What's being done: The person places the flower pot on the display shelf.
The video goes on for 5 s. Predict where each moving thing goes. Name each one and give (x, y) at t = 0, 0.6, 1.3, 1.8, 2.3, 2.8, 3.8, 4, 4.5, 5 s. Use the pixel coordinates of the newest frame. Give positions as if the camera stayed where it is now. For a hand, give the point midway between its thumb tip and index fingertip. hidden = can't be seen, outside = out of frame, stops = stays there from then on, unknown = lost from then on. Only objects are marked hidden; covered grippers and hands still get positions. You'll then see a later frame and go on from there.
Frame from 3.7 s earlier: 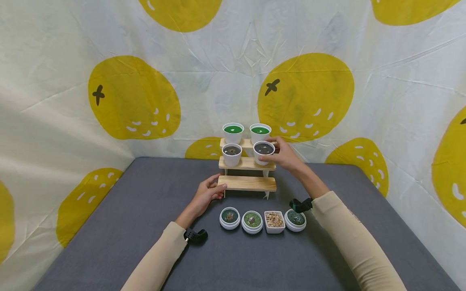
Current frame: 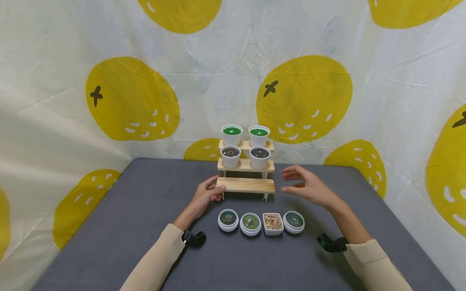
round white pot with teal top: (293, 221) (293, 221) (293, 221) (293, 221) (293, 221) (294, 222) (293, 219) (293, 219) (293, 214) (292, 210)
right hand: (287, 180) (287, 200) (295, 215) (297, 218) (300, 218) (297, 220) (297, 220) (297, 219) (297, 214) (296, 210)

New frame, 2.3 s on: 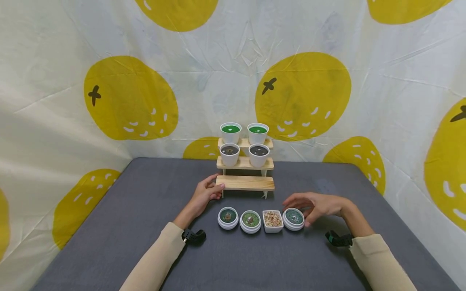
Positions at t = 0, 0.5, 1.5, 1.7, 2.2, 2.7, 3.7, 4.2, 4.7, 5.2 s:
round white pot with teal top: (293, 219) (293, 219) (293, 217) (293, 216) (293, 211) (292, 207) (282, 198) (272, 193) (261, 189) (253, 183)
right hand: (299, 215) (297, 217) (297, 217) (297, 216) (296, 211) (295, 207) (285, 197) (275, 192) (264, 188) (254, 182)

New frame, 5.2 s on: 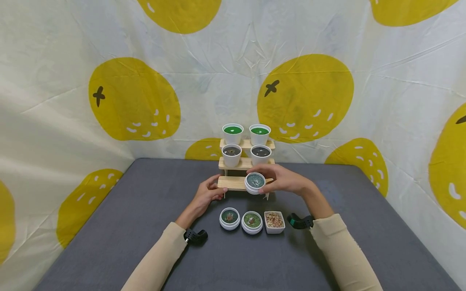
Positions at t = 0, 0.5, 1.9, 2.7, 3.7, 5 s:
round white pot with teal top: (255, 183) (249, 178) (237, 165) (237, 167) (233, 171) (233, 176)
right hand: (256, 183) (251, 177) (241, 163) (240, 165) (237, 169) (237, 175)

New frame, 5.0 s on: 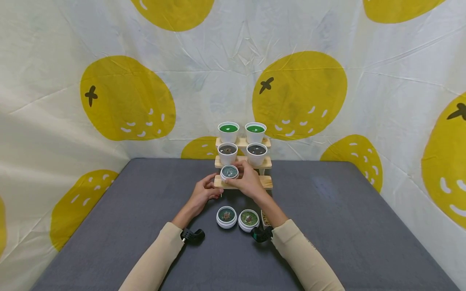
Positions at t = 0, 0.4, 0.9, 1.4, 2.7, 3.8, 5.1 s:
right hand: (233, 173) (232, 175) (231, 176) (230, 176) (233, 177) (266, 206) (275, 222)

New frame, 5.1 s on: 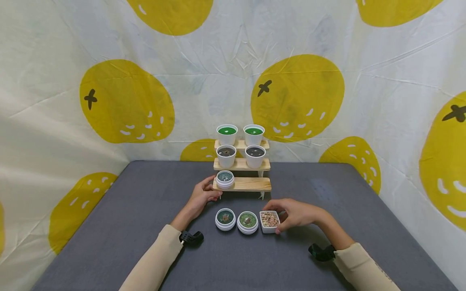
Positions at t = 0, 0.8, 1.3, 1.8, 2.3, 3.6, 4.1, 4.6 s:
square white pot with pebbles: (269, 221) (270, 219) (270, 214) (266, 203) (260, 190) (248, 174) stops
right hand: (274, 223) (273, 221) (273, 216) (270, 203) (262, 191) (252, 173) stops

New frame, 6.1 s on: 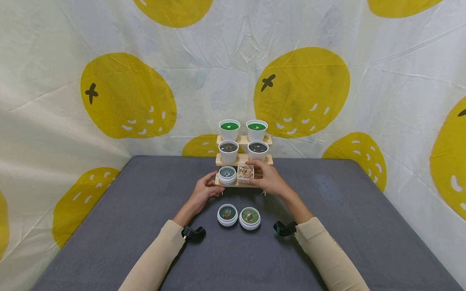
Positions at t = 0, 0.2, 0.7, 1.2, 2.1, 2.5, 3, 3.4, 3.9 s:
right hand: (251, 173) (252, 173) (252, 173) (252, 172) (251, 172) (251, 173) (251, 172) (253, 173) (263, 178)

